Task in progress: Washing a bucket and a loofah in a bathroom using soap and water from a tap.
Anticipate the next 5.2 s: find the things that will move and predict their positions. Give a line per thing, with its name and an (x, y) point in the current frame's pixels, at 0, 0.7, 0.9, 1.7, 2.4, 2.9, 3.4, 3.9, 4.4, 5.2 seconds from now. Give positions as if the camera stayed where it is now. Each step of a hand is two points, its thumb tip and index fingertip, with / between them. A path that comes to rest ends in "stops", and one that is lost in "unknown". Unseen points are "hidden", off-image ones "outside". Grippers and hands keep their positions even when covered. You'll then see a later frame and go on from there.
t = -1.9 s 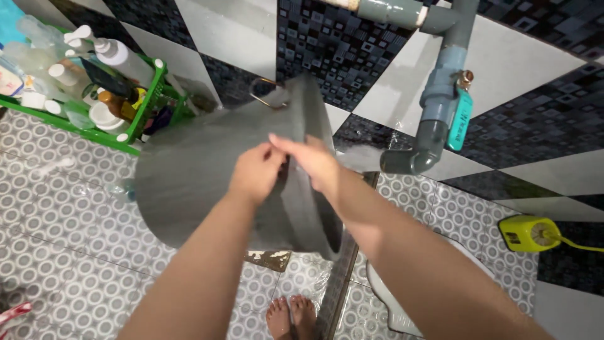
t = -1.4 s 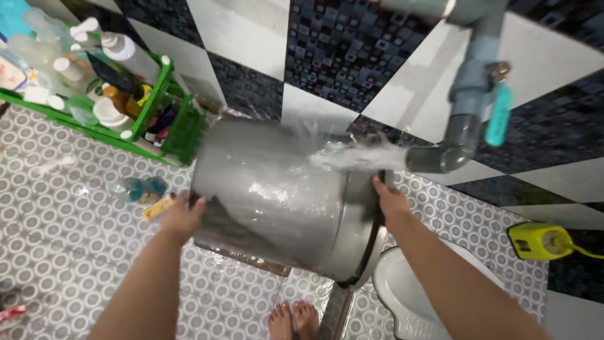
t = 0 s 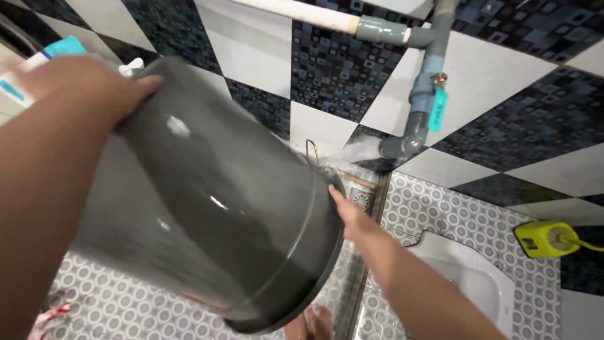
large grey bucket: (212, 198) (304, 202) (289, 203) (308, 176) (308, 176) (308, 176) (308, 186) (305, 186) (301, 188) (265, 178)
left hand: (144, 91)/(86, 85) (222, 169)/(202, 176) (220, 208)/(206, 209) (260, 198)/(245, 180) (320, 139)/(329, 137) (317, 152)/(332, 152) (247, 210)/(249, 202) (308, 228)/(302, 229) (236, 223)/(207, 201) (223, 172)/(212, 142)
right hand: (331, 189)/(319, 199) (293, 252)/(299, 236) (313, 277)/(304, 268) (332, 204)/(323, 195) (351, 161)/(346, 149) (337, 163)/(331, 156) (288, 197)/(279, 203) (313, 181)/(306, 199) (314, 196)/(313, 201) (313, 207)/(310, 219)

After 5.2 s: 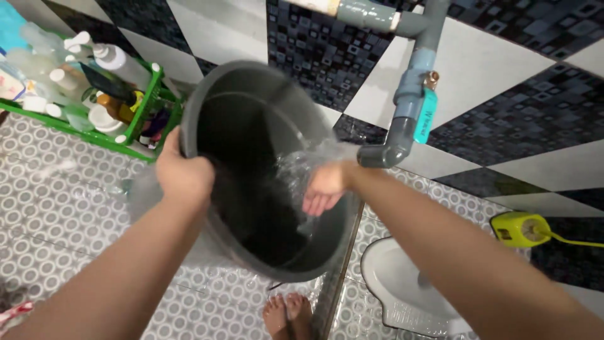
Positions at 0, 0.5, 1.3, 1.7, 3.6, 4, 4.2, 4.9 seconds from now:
large grey bucket: (255, 175) (176, 190) (201, 204) (220, 210) (171, 264) (263, 188) (267, 190) (277, 204)
left hand: (202, 164)/(187, 128) (234, 186)/(213, 146) (140, 240)/(111, 242) (137, 230)/(118, 254) (7, 191)/(9, 202) (133, 252)/(152, 251) (181, 231)/(199, 234) (234, 276)/(220, 260)
right hand: (307, 196)/(304, 208) (259, 142)/(256, 153) (286, 147)/(298, 151) (315, 146)/(323, 143) (286, 191)/(300, 174) (238, 254)/(238, 224) (252, 283)/(237, 267) (282, 313)/(267, 298)

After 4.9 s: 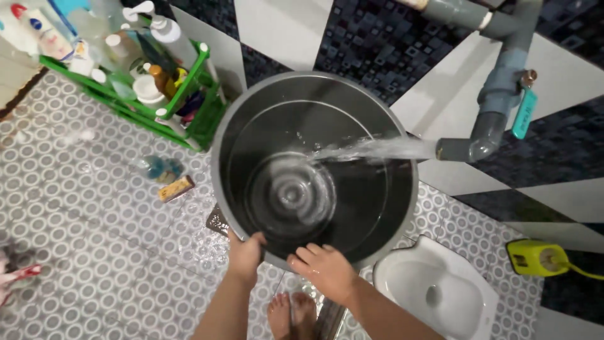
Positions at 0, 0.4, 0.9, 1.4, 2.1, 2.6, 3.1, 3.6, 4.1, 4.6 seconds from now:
large grey bucket: (314, 172) (308, 186) (306, 179) (398, 228) (516, 204) (486, 203) stops
left hand: (261, 239)/(248, 224) (262, 262)/(247, 252) (244, 240)/(226, 221) (322, 261)/(309, 229) (438, 219)/(423, 195) (404, 163)/(395, 162) (263, 219)/(269, 210) outside outside outside
right hand: (305, 274)/(292, 260) (309, 291)/(308, 268) (379, 240)/(383, 234) (460, 317)/(458, 316) (579, 308)/(575, 299) (588, 234)/outside (379, 159)/(363, 155) (225, 247)/(218, 245) (101, 326)/(102, 315) outside/(63, 339)

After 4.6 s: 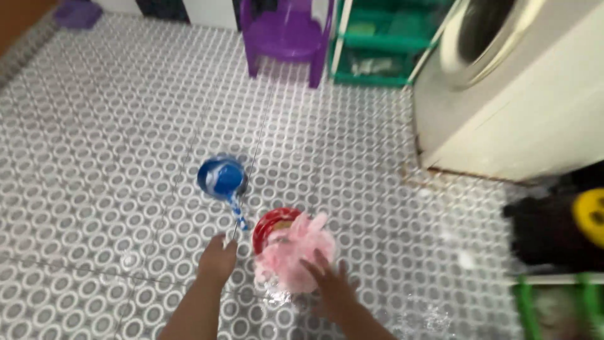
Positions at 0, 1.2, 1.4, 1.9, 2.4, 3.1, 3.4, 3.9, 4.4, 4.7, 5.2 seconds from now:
red water dipper: (279, 233) (273, 202) (268, 204) (358, 242) (491, 330) outside outside outside outside outside outside
blue water dipper: (222, 178) (225, 154) (215, 171) (269, 286) outside hidden hidden hidden hidden hidden outside
pink mesh loofah: (295, 253) (282, 227) (279, 232) (353, 284) outside outside hidden hidden outside outside outside
left hand: (234, 238)/(223, 233) (239, 182)/(233, 171) (223, 196)/(224, 190) (265, 253)/(265, 242) (401, 323)/(376, 319) outside outside unknown
right hand: (304, 306)/(304, 257) (297, 250)/(289, 233) (293, 247)/(290, 237) (357, 327)/(356, 298) outside outside outside unknown

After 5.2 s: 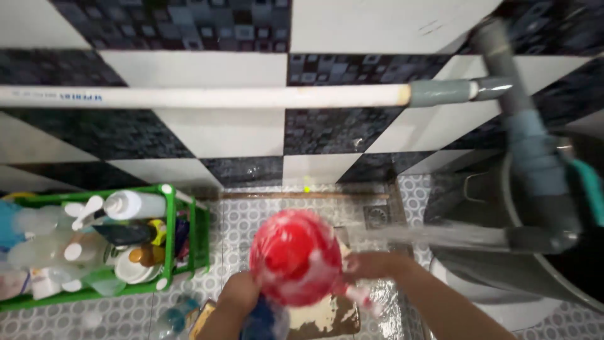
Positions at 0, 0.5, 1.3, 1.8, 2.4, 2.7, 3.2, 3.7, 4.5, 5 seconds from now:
red water dipper: (295, 257) (338, 174) (337, 192) (357, 179) (379, 176) (375, 172) (384, 215) (334, 187) (439, 155) (448, 148)
blue water dipper: (264, 321) (264, 295) (312, 303) (384, 297) stops
left hand: (259, 277)/(252, 285) (281, 271)/(260, 258) (294, 276)/(288, 265) (356, 182)/(367, 194) (397, 180)/(380, 167) (393, 196)/(386, 195) (367, 209)/(362, 206) (303, 198)/(315, 191) (372, 215)/(368, 218) (386, 208)/(386, 195)
right hand: (343, 267)/(343, 261) (355, 212)/(364, 221) (351, 202)/(355, 214) (364, 180)/(358, 188) (381, 188)/(371, 189) (397, 247)/(396, 231) (392, 206)/(391, 186) (392, 202)/(376, 196) (482, 190)/(468, 164) (481, 184)/(466, 161)

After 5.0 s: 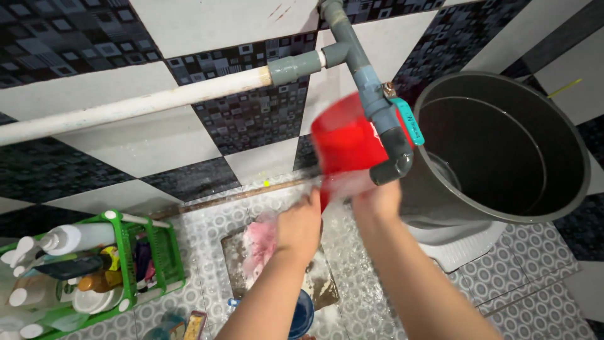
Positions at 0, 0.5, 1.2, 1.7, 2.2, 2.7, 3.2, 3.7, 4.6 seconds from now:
red water dipper: (357, 144) (304, 196) (305, 200) (320, 205) (309, 211) (304, 210) (338, 237) (396, 222) (359, 179)
left hand: (313, 215)/(312, 201) (280, 242)/(278, 248) (288, 281)/(286, 263) (300, 261)/(295, 268) (291, 270)/(284, 270) (250, 242)/(257, 254) (245, 229)/(247, 244) (323, 206)/(309, 193) (315, 229)/(312, 234)
right hand: (394, 170)/(379, 151) (342, 225)/(337, 207) (342, 192)/(328, 187) (299, 218)/(297, 214) (298, 195)/(287, 205) (335, 243)/(329, 235) (320, 199)/(330, 199) (385, 157)/(384, 164) (354, 232)/(363, 214)

